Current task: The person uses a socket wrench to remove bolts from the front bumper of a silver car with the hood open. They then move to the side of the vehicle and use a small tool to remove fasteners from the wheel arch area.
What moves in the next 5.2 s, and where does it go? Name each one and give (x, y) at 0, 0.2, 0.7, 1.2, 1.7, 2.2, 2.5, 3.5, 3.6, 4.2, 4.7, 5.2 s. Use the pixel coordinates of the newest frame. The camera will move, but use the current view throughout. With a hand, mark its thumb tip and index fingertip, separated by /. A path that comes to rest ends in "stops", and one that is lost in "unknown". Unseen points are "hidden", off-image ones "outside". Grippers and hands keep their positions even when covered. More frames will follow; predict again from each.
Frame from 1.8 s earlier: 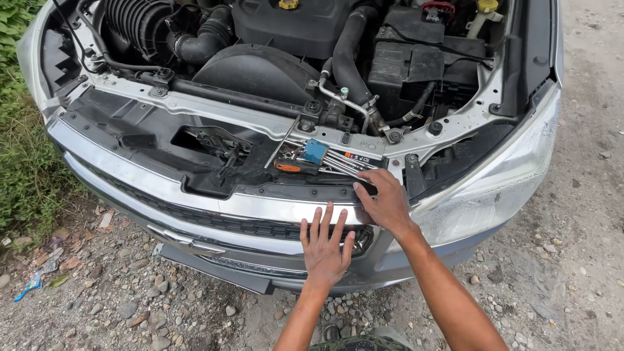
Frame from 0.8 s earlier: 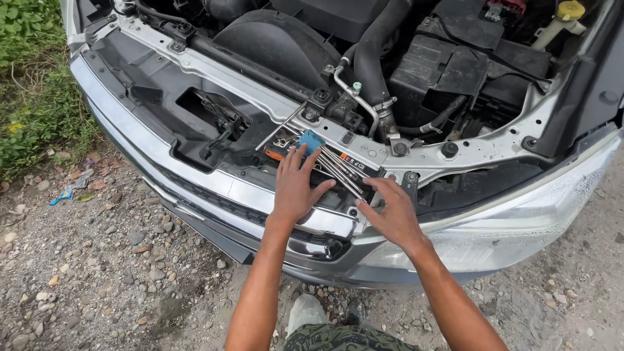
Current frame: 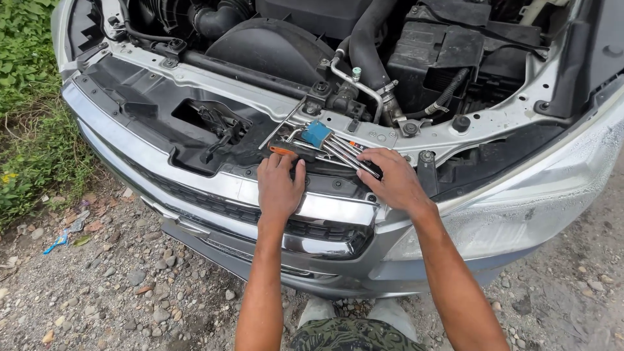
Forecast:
steel T-handle socket wrench: (322, 143) (322, 143) (322, 143) (322, 143) (322, 143) (322, 143) (322, 143) (537, 100) (511, 95) (474, 89) (467, 94) (474, 89)
left hand: (302, 162)/(296, 158) (300, 165)/(297, 165) (300, 167)/(297, 167) (305, 170)/(302, 168) (303, 170)/(300, 168) (287, 146)/(284, 142) (355, 166)/(343, 137) (377, 145)/(356, 127) (410, 142)/(397, 125) (465, 131)/(462, 117) (457, 137)/(450, 132) (455, 138)/(451, 133)
right hand: (360, 175)/(360, 159) (367, 186)/(364, 160) (371, 185)/(374, 167) (374, 189)/(376, 179) (377, 190)/(375, 179) (387, 163)/(389, 149) (374, 157)/(364, 143) (587, 33)/(538, 74) (557, 26)/(514, 67) (528, 12)/(495, 47) (518, 3)/outside outside/(481, 36)

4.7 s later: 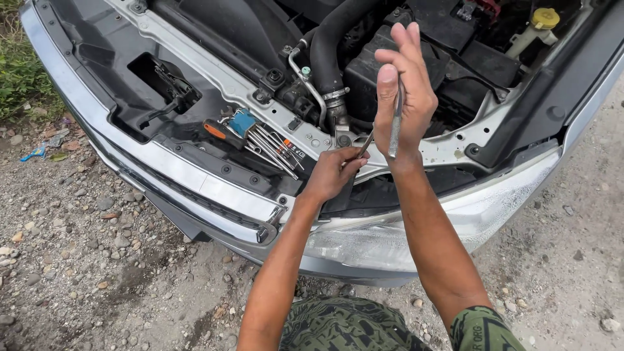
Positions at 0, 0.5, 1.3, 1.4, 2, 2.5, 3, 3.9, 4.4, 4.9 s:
steel T-handle socket wrench: (380, 125) (392, 122) (378, 110) (376, 137) (387, 128) (366, 121) (379, 125) (387, 122) (369, 124) (367, 123)
left hand: (365, 161)/(365, 154) (364, 162)/(364, 155) (362, 161)/(359, 156) (362, 166)/(359, 161) (363, 162)/(359, 158) (365, 162)/(349, 160) (365, 160)/(360, 155) (365, 169)/(350, 165) (369, 166)/(353, 165) (353, 176)/(353, 162)
right hand: (385, 68)/(384, 53) (417, 48)/(377, 81) (397, 72)/(390, 53) (423, 77)/(381, 93) (409, 81)/(374, 103) (406, 107)/(383, 54) (441, 74)/(363, 92) (401, 94)/(400, 94) (387, 105)/(385, 95) (398, 97)/(377, 99)

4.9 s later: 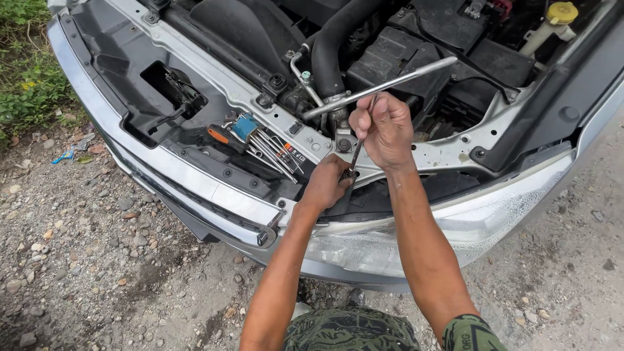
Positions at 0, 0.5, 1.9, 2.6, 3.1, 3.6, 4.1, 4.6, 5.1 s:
steel T-handle socket wrench: (365, 129) (361, 131) (377, 119) (416, 106) (388, 112) (392, 114) (604, 122) outside outside
left hand: (351, 183)/(351, 168) (364, 171)/(360, 159) (353, 178)/(351, 165) (304, 154)/(303, 142) (254, 112)/(259, 105) (264, 112)/(267, 111) (328, 116)/(327, 106) (546, 146)/(521, 117) (535, 129)/(518, 118)
right hand: (386, 104)/(365, 107) (378, 117)/(358, 115) (387, 110)/(355, 115) (447, 98)/(402, 105) (411, 108)/(374, 115) (421, 104)/(397, 99) outside outside outside

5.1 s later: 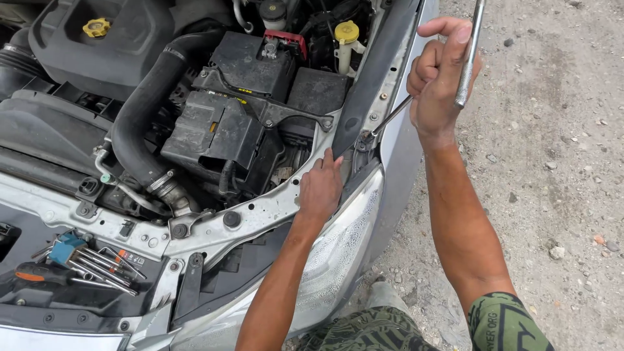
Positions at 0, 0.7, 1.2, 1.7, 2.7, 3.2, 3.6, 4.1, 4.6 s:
steel T-handle socket wrench: (424, 86) (425, 63) (409, 64) (398, 52) (401, 50) (381, 54) (391, 53) (399, 67) (389, 58)
left hand: (339, 160)/(329, 150) (404, 122)/(375, 100) (390, 104)/(387, 104) (393, 92)/(389, 92) (390, 91)/(379, 97) (385, 92)/(378, 96) (389, 97)/(380, 98) (387, 108)/(377, 91) (384, 95)/(375, 100)
right hand: (469, 34)/(426, 42) (405, 20)/(396, 9) outside/(387, 19) outside/(385, 4) (431, 28)/outside outside/(393, 1) outside (418, 57)/outside outside

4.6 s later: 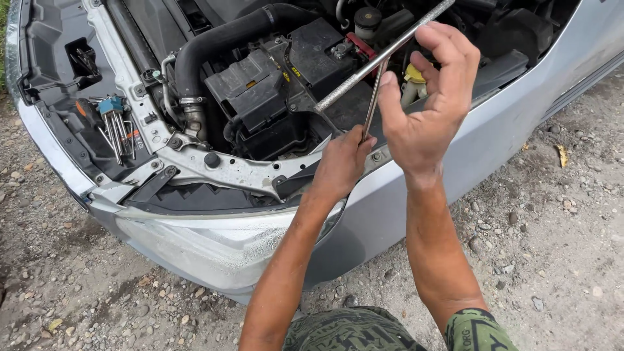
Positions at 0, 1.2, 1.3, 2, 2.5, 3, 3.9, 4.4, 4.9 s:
steel T-handle socket wrench: (373, 102) (364, 107) (368, 106) (377, 105) (374, 111) (375, 105) (386, 97) (403, 91) (392, 94)
left hand: (373, 140)/(365, 140) (368, 146)/(361, 147) (365, 149)/(363, 145) (373, 147)/(364, 144) (374, 148)/(372, 142) (372, 147)/(367, 137) (376, 145)/(372, 136) (368, 141)/(376, 130) (378, 139)/(371, 128)
right hand: (399, 43)/(388, 41) (373, 76)/(432, 24) (334, 89)/(387, 14) (383, 62)/(361, 63) (425, 21)/(360, 21) (430, 32)/(365, 30) (398, 82)/(396, 53) (427, 34)/(400, 76) (404, 82)/(386, 67)

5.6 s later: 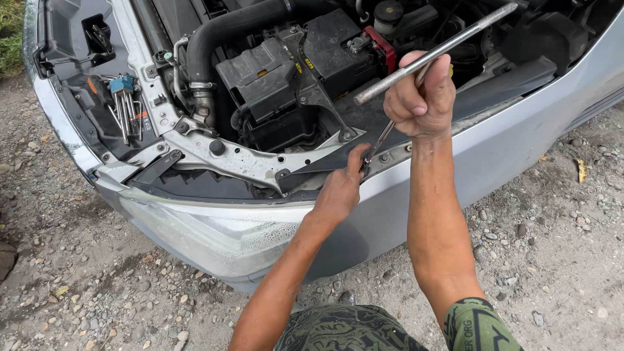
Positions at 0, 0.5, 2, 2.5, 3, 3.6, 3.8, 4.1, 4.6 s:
steel T-handle socket wrench: (405, 105) (408, 108) (425, 98) (463, 100) (380, 108) (222, 118) (167, 103) (135, 99) (56, 85)
left hand: (359, 174)/(362, 145) (370, 171)/(364, 141) (368, 172)/(365, 144) (356, 187)/(370, 161) (155, 137)/(149, 127) (136, 99)/(136, 88) (111, 99)/(111, 88) (135, 158)/(148, 145) (61, 99)/(76, 110)
right hand: (446, 62)/(402, 59) (395, 48)/(446, 22) (476, 46)/(443, 41) (494, 79)/(496, 90) (411, 69)/(423, 95) (251, 77)/(232, 85) (180, 55)/(168, 56) (128, 51)/(125, 47) (116, 119)/(122, 107)

